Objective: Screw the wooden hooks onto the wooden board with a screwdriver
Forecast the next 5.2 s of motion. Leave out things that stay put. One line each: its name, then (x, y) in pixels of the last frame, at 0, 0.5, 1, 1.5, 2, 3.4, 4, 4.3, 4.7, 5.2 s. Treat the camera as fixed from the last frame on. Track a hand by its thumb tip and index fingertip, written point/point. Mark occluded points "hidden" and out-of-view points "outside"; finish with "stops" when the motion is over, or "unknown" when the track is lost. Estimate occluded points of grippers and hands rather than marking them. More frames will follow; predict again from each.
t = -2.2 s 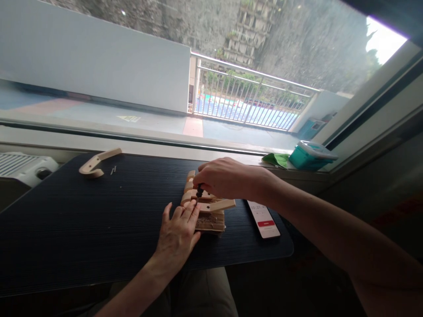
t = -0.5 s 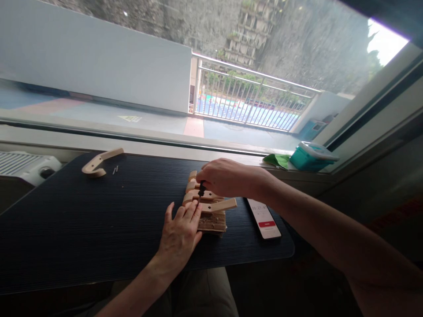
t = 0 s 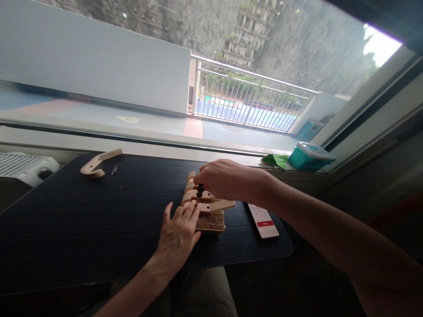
right hand: (207, 187)/(205, 190) (196, 182)/(201, 187) (198, 187)/(200, 192) (205, 185)/(199, 190) (202, 183)/(204, 188) (201, 183)/(205, 188) (202, 185)/(203, 189) (199, 184)/(203, 188) (201, 187)/(202, 192) (195, 185)/(199, 190)

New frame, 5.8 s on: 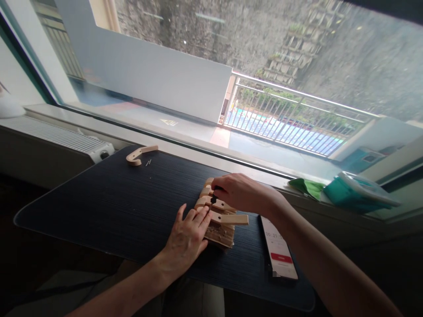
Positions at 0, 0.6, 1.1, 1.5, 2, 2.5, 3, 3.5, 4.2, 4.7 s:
right hand: (214, 190)/(219, 196) (213, 189)/(215, 197) (212, 185)/(217, 192) (214, 186)/(219, 194) (215, 191)/(215, 194) (219, 199)/(215, 202) (219, 199)/(219, 203) (214, 193)/(216, 196) (216, 196)/(218, 200) (224, 201)/(219, 202)

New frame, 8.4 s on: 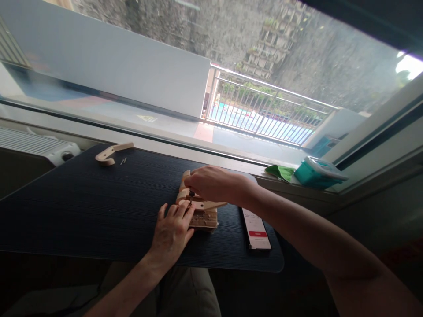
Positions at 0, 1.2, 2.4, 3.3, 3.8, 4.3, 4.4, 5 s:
right hand: (194, 192)/(195, 192) (194, 186)/(191, 188) (190, 183)/(195, 186) (197, 180)/(196, 184) (203, 184)/(198, 189) (197, 183)/(194, 184) (198, 184)/(194, 186) (194, 184)/(193, 185)

